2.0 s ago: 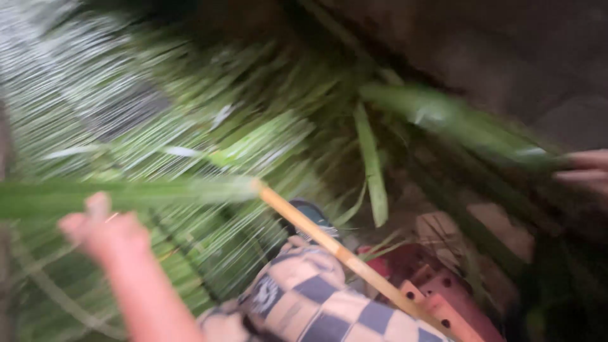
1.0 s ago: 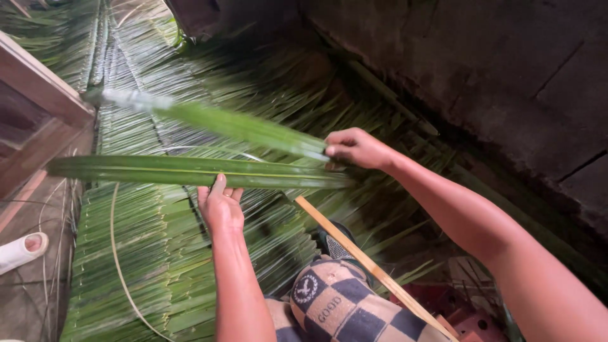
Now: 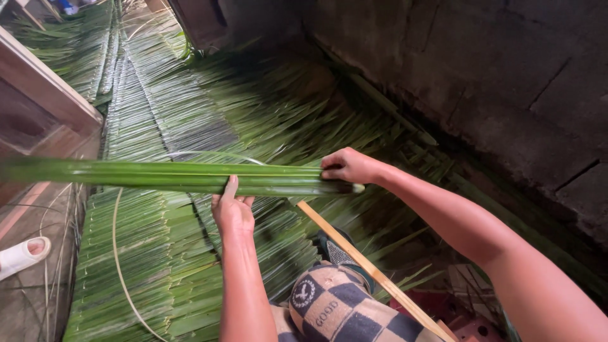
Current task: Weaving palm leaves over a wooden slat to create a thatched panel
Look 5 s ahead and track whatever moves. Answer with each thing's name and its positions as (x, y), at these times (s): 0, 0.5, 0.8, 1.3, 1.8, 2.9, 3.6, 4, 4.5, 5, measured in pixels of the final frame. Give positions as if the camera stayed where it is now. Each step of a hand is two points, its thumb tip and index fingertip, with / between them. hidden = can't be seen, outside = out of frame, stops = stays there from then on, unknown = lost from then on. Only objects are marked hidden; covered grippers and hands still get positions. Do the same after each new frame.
dark green palm leaf: (190, 184) (245, 213) (307, 199) (316, 196) (310, 209) (307, 207) (304, 208) stops
green palm leaf: (176, 171) (250, 205) (314, 190) (319, 190) (314, 204) (309, 203) (307, 203) (302, 206) stops
wooden slat with woven leaves: (366, 264) (366, 264) (366, 264) (366, 264) (366, 264) (366, 264) (366, 264) (326, 223) stops
left hand: (233, 178)/(224, 178) (267, 193)/(259, 207) (296, 194)/(303, 197) (307, 196)/(303, 192) (295, 209)/(292, 212) (287, 209)/(285, 212) (292, 208)/(285, 210) (293, 207)/(291, 211) stops
right hand: (323, 175)/(320, 173) (307, 189)/(310, 188) (331, 174)/(331, 183) (331, 180)/(334, 184) (335, 189)/(339, 193) (324, 191)/(325, 200) (321, 191)/(328, 205) (307, 201)/(311, 198) (308, 199)/(314, 195) (304, 201)/(309, 196)

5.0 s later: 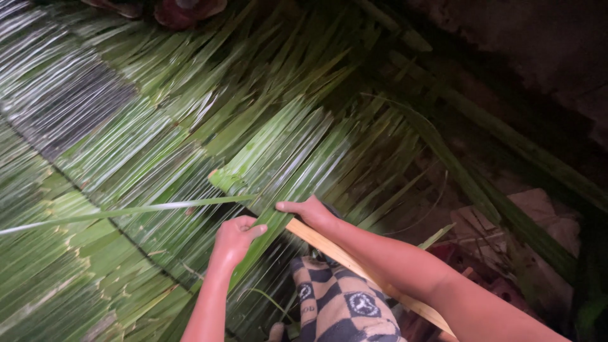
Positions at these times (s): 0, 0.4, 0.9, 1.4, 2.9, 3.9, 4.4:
dark green palm leaf: (274, 222) (274, 224) (286, 202) (297, 192) (303, 189) (323, 181) (311, 183)
green palm leaf: (272, 216) (272, 216) (280, 197) (290, 184) (312, 164) (296, 158) (300, 166)
left hand: (264, 228)/(261, 227) (282, 246)/(261, 228) (287, 213)/(270, 224) (287, 198)/(285, 205) (279, 211)/(286, 203) (271, 205)/(273, 205) (273, 205)/(272, 203)
right hand: (274, 208)/(279, 190) (278, 204)/(281, 201) (279, 204)/(285, 192) (297, 192)/(299, 194) (300, 198)/(309, 215) (301, 205)/(304, 211) (310, 190)/(313, 193)

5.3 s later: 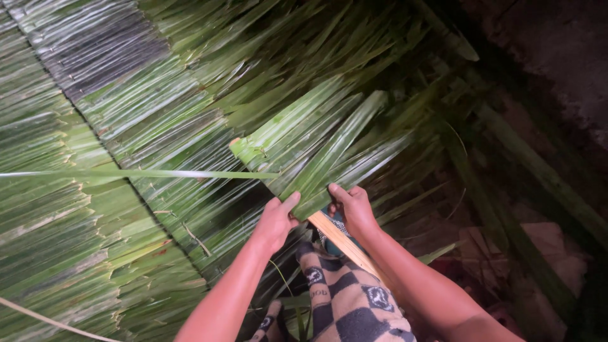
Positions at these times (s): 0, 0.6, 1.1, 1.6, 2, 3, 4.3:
dark green palm leaf: (337, 181) (346, 179) (345, 173) (347, 165) (338, 170) (330, 184) (329, 173)
green palm leaf: (328, 157) (326, 162) (327, 160) (328, 149) (322, 169) (325, 178) (321, 163)
left hand: (297, 195)/(300, 194) (304, 193)/(296, 192) (307, 197)/(296, 194) (288, 194)/(292, 204) (288, 200)/(292, 205) (284, 208)/(287, 209) (285, 191)/(294, 206)
right hand: (330, 187)/(333, 199) (330, 189)/(329, 192) (322, 173)/(328, 173) (315, 169)/(320, 171) (313, 171)/(324, 171) (325, 181)/(325, 185) (311, 174)/(319, 173)

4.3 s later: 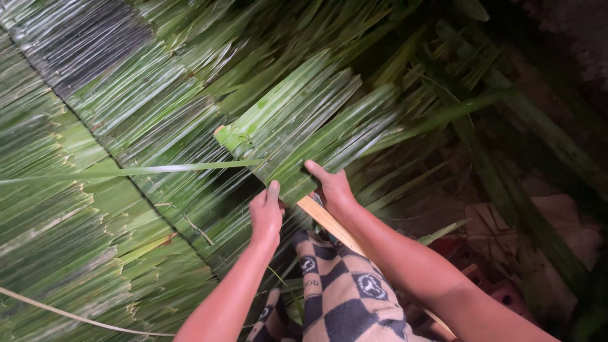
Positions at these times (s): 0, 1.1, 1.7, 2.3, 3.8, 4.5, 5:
dark green palm leaf: (323, 159) (325, 156) (329, 144) (325, 143) (322, 144) (324, 146) (336, 148)
green palm leaf: (313, 149) (318, 145) (320, 135) stops
left hand: (277, 181)/(288, 196) (291, 172)/(284, 170) (294, 159)/(288, 162) (291, 161)/(285, 163) (291, 163)/(282, 165) (297, 162)/(286, 164) (287, 172)/(276, 175)
right hand: (304, 161)/(313, 159) (300, 166)/(309, 166) (309, 158)/(313, 160) (307, 162)/(318, 146) (321, 155)/(324, 155) (315, 148)/(317, 152) (327, 171)/(324, 157)

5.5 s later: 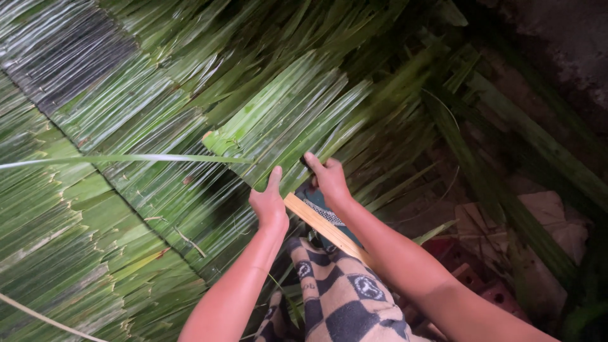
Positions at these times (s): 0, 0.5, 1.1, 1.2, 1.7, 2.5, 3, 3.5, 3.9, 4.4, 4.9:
dark green palm leaf: (317, 152) (304, 157) (301, 159) (302, 157) (306, 154) (313, 170) stops
green palm leaf: (304, 143) (292, 149) (289, 150) (290, 150) (294, 147) (301, 162) stops
wooden slat with woven leaves: (312, 218) (306, 216) (302, 220) (303, 218) (312, 218) (318, 236) (320, 235) (322, 233) (321, 233) (320, 233) (317, 231)
left hand: (277, 177)/(265, 179) (252, 188)/(270, 189) (248, 177)/(260, 179) (262, 177)/(263, 174) (208, 176)/(229, 167) (174, 194)/(187, 198) (255, 178)/(252, 174) (282, 191)/(279, 188) (287, 187)/(284, 186) (281, 218)/(286, 218) (279, 215)/(286, 216)
right hand: (305, 157)/(309, 171) (277, 167)/(283, 162) (272, 171)/(280, 176) (272, 172)/(280, 174) (274, 172)/(284, 156) (283, 184)/(293, 172) (286, 173)/(294, 176) (302, 196)/(302, 200) (300, 194)/(304, 201) (302, 185)/(307, 195) (300, 190)/(303, 195)

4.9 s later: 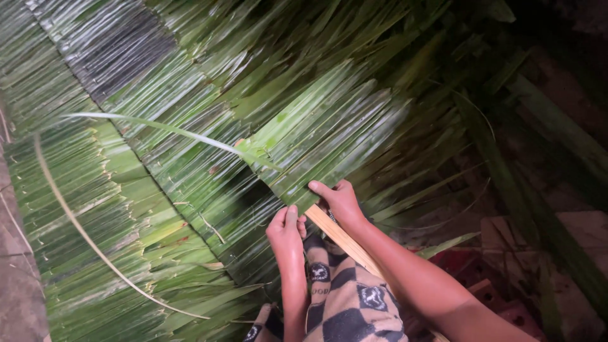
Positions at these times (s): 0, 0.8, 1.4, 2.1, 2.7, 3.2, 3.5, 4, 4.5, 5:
dark green palm leaf: (333, 168) (334, 170) (333, 168) (336, 164) (335, 165) (336, 164) (338, 158) (337, 156) (338, 155) (352, 150)
green palm leaf: (322, 159) (323, 159) (322, 158) (326, 155) (325, 155) (326, 155) (326, 149) (327, 147) (328, 146) (341, 140)
wooden slat with woven leaves: (329, 227) (327, 227) (327, 226) (330, 225) (329, 224) (329, 223) (328, 219) (331, 221) (335, 227) (342, 230)
left hand: (293, 209)/(300, 210) (291, 207)/(300, 218) (288, 204)/(283, 207) (287, 199)/(289, 208) (281, 204)/(288, 212) (297, 206)/(303, 223) (295, 201)/(297, 209) (299, 173)/(289, 171) (298, 174)/(292, 176) (298, 178)/(298, 178)
right hand: (315, 186)/(318, 192) (316, 190)/(321, 190) (316, 185)/(322, 184) (316, 182)/(321, 178) (319, 180)/(326, 178) (322, 178)/(325, 179) (325, 174)/(326, 178) (315, 188)/(322, 196) (358, 156)/(351, 159) (374, 135)/(367, 132)

